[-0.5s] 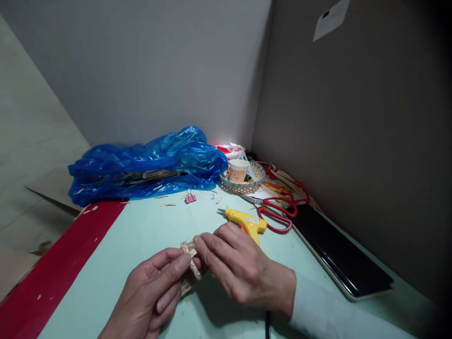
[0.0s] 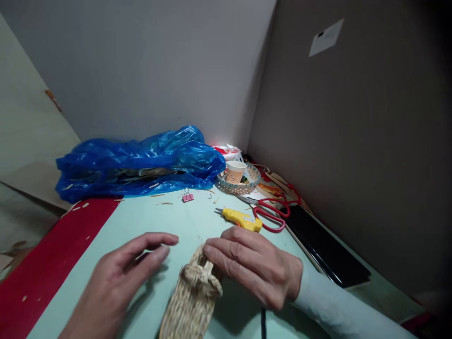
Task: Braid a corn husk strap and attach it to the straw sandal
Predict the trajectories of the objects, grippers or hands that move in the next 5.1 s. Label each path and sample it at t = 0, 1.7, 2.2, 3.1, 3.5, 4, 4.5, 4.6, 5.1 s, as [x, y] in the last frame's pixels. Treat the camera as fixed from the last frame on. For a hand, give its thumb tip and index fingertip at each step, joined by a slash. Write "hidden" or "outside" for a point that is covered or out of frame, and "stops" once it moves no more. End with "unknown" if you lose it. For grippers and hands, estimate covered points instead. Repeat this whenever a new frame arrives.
woven straw sandal: [193, 295] [211, 293] [213, 283] [203, 280] [204, 289] [202, 295] [205, 292] [204, 296] [197, 300]
right hand: [226, 272]/[207, 253] [201, 263]/[197, 272] [204, 257]/[194, 247] [202, 272]/[195, 233] [211, 257]/[198, 255] [211, 252]/[205, 262] [206, 249]/[203, 268] [205, 249]/[203, 270] [216, 246]/[204, 251]

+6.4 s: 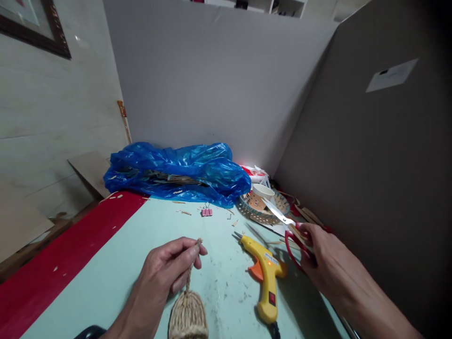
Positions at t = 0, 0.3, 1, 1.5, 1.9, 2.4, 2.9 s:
woven straw sandal: [188, 319] [188, 320] [200, 326] [199, 330] [191, 335] [193, 338] [192, 333]
red-handled scissors: [293, 232] [274, 278] [248, 300] [248, 304] [235, 296] [237, 295] [291, 243]
left hand: [203, 243]/[206, 252] [205, 250]/[207, 261] [215, 275]/[219, 287] [214, 273]/[213, 295] [206, 269]/[206, 289] [209, 268]/[208, 286] [208, 256]/[208, 258]
right hand: [306, 251]/[296, 232] [268, 284]/[262, 256] [246, 321]/[245, 310] [252, 313]/[251, 320] [237, 301]/[245, 312] [242, 300]/[245, 307] [295, 249]/[287, 243]

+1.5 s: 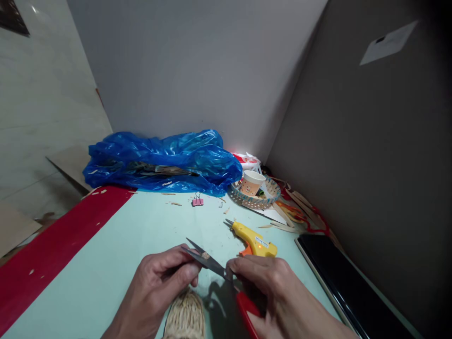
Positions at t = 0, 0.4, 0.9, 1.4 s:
woven straw sandal: [185, 320] [177, 325] [179, 328] [180, 322]
red-handled scissors: [237, 288] [224, 283] [226, 280] [281, 225]
left hand: [201, 262]/[200, 283] [193, 259]/[193, 278] [196, 257]/[196, 275] [195, 246]/[197, 247]
right hand: [241, 296]/[240, 303] [226, 287]/[233, 297] [231, 285]/[233, 291] [285, 232]/[277, 226]

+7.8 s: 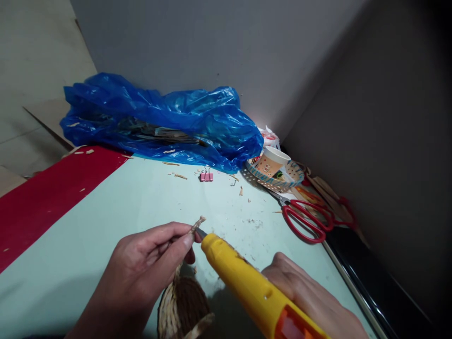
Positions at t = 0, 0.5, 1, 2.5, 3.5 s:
woven straw sandal: [184, 313] [184, 311] [185, 313] outside [222, 331]
yellow hot glue gun: hidden hidden [278, 284] [280, 244] [280, 244]
left hand: [194, 238]/[199, 231] [196, 238]/[196, 233] [199, 235]/[197, 241] [202, 238]/[203, 236] [205, 268]/[237, 270]

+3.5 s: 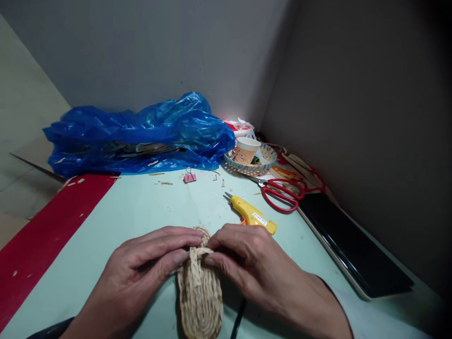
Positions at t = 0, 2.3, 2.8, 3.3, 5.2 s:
woven straw sandal: [200, 287] [196, 250] [201, 256] [191, 285] [195, 254]
right hand: [209, 259]/[205, 267] [211, 271]/[210, 294] [209, 269]/[203, 289] [212, 269]/[202, 262] [213, 247]/[217, 263]

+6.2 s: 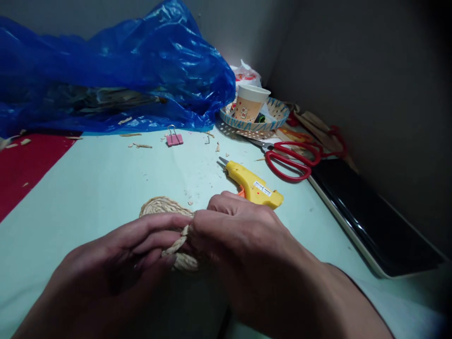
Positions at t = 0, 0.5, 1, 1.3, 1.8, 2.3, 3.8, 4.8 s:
woven straw sandal: [173, 232] [180, 241] [170, 231] [169, 227] [169, 218] [170, 214] [175, 209] [180, 232]
left hand: [174, 241]/[178, 217] [188, 236]/[185, 219] [172, 225]/[176, 214] [179, 219]/[172, 220] [179, 216]/[162, 219] [177, 215]/[164, 209] [188, 228]/[177, 223] [168, 218]/[172, 221]
right hand: [209, 241]/[205, 263] [201, 230]/[197, 253] [190, 244]/[183, 247] [196, 244]/[179, 247] [195, 230]/[198, 244] [201, 230]/[195, 245] [195, 236]/[198, 241] [205, 201]/[189, 202]

